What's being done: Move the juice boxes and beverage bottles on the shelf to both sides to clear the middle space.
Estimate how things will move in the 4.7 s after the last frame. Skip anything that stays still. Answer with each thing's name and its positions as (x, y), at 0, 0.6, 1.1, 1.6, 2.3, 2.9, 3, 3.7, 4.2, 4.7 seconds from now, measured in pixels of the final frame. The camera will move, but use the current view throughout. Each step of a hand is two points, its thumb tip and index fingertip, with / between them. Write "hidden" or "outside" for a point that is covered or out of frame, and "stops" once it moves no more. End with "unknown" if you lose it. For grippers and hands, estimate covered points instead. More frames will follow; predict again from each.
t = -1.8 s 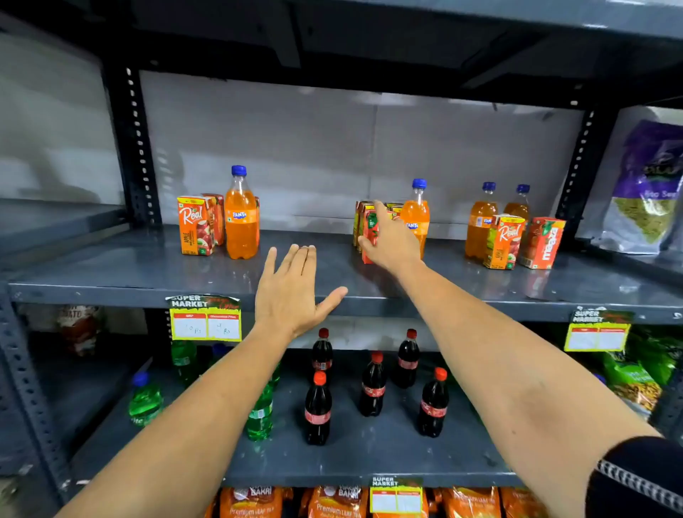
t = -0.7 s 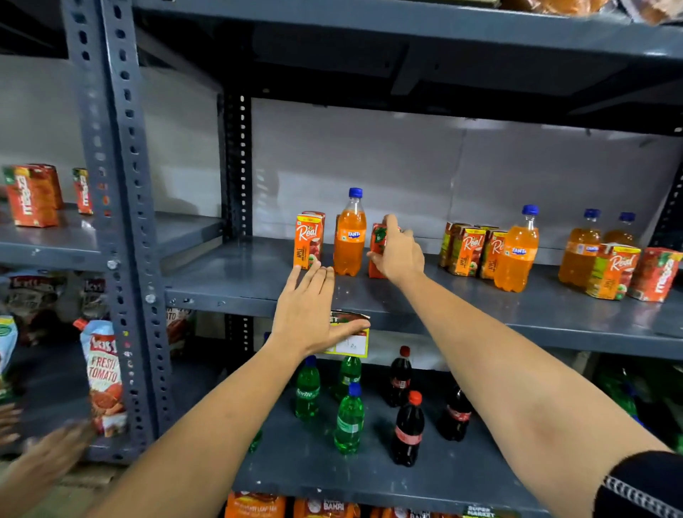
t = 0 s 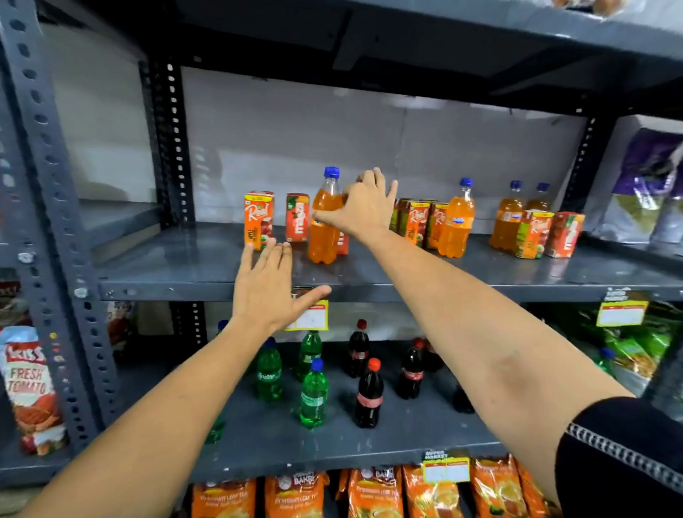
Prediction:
orange Real juice box: (533, 234) (533, 234) (533, 234) (536, 236) (428, 234) (424, 230) stops
orange Fanta bottle: (326, 220) (507, 231) (514, 223) (505, 223) stops
orange Fanta bottle: (457, 222) (457, 222) (457, 222) (457, 222) (457, 222) (457, 222) (456, 221) (545, 230) (536, 226) (536, 226)
left hand: (327, 286)/(281, 248) (502, 292)/(440, 248) (533, 279)/(469, 242) (502, 284)/(439, 243) (448, 289)/(390, 246) (447, 288)/(390, 246) (448, 287)/(393, 246) (576, 286)/(514, 249) (584, 284)/(518, 251) (556, 292)/(500, 260)
right hand: (312, 209)/(346, 199) (495, 219)/(522, 226) (510, 212)/(531, 212) (528, 226)/(536, 204) (418, 222)/(431, 204) (446, 201)/(475, 179) (446, 217)/(476, 192) (549, 234)/(567, 213) (560, 213)/(581, 197) (577, 233)/(579, 215)

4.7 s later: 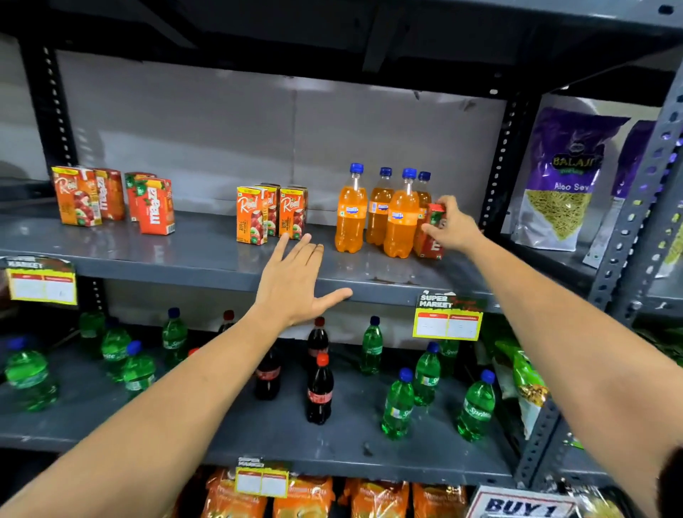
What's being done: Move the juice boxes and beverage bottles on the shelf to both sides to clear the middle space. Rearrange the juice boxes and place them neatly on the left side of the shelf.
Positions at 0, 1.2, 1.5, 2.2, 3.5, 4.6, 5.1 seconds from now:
red Maaza juice box: (432, 231) (100, 211) (108, 202) (110, 204) (110, 204) (102, 197) (65, 195)
orange Real juice box: (77, 195) (77, 195) (77, 195) (65, 195) (287, 219) stops
left hand: (343, 288)/(309, 249) (19, 255)/(21, 218) (28, 257)/(26, 223) (24, 257)/(23, 216) (210, 267)/(192, 213) (4, 258)/(6, 213) (6, 262)/(12, 224)
right hand: (424, 226)/(436, 207) (69, 196)/(99, 173) (83, 192)/(108, 171) (54, 180)/(73, 165) (288, 201)/(295, 192) (101, 183)/(117, 162) (68, 188)/(77, 169)

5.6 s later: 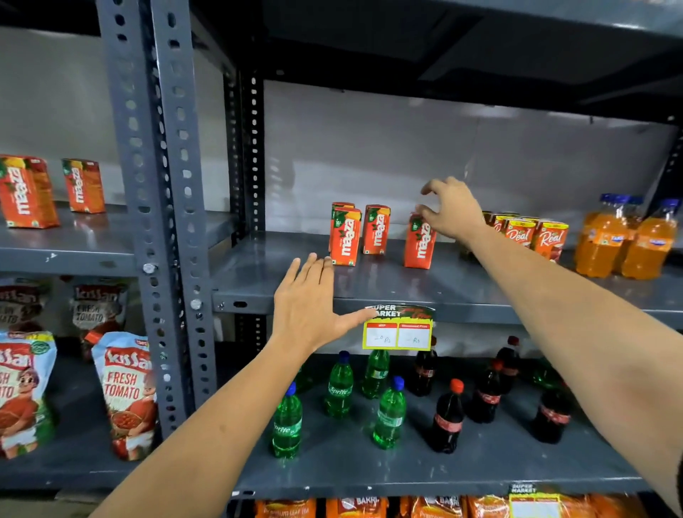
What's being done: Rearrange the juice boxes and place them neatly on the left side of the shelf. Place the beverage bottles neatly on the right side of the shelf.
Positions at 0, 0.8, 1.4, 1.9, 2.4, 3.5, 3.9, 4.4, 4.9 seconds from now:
red Maaza juice box: (420, 241) (389, 239) (388, 239) (383, 238) (383, 239) (377, 238) stops
left hand: (374, 308)/(322, 266) (404, 303)/(351, 265) (358, 248)/(336, 211) (352, 246)/(334, 211) (353, 245)/(335, 211) (478, 262)/(447, 214) (524, 263)/(491, 229) (527, 262)/(503, 225) (530, 261)/(506, 225)
right hand: (418, 214)/(426, 196) (396, 237)/(398, 211) (396, 248)/(402, 223) (390, 244)/(395, 220) (391, 245)/(395, 220) (519, 270)/(526, 230) (558, 261)/(572, 221) stops

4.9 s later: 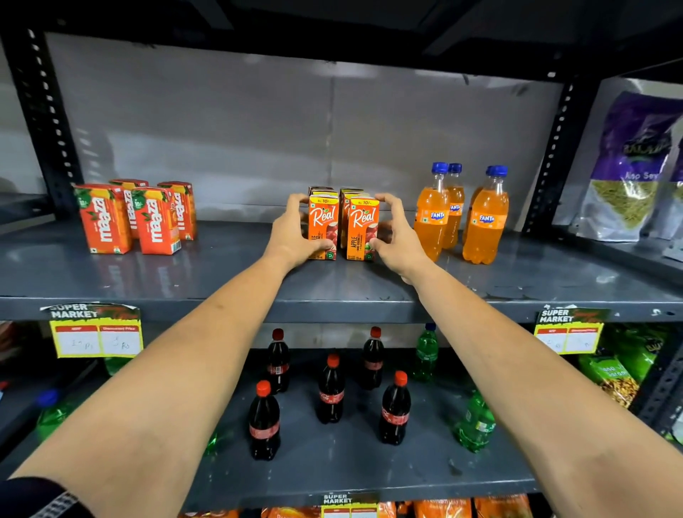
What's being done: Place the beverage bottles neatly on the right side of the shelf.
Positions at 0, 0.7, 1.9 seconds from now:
orange Fanta bottle: (431, 216) (431, 216) (446, 217)
left hand: (334, 244)/(311, 201) (338, 242)/(309, 187) (462, 241)/(432, 204)
right hand: (372, 240)/(379, 196) (374, 222)/(398, 177) (501, 238)/(520, 212)

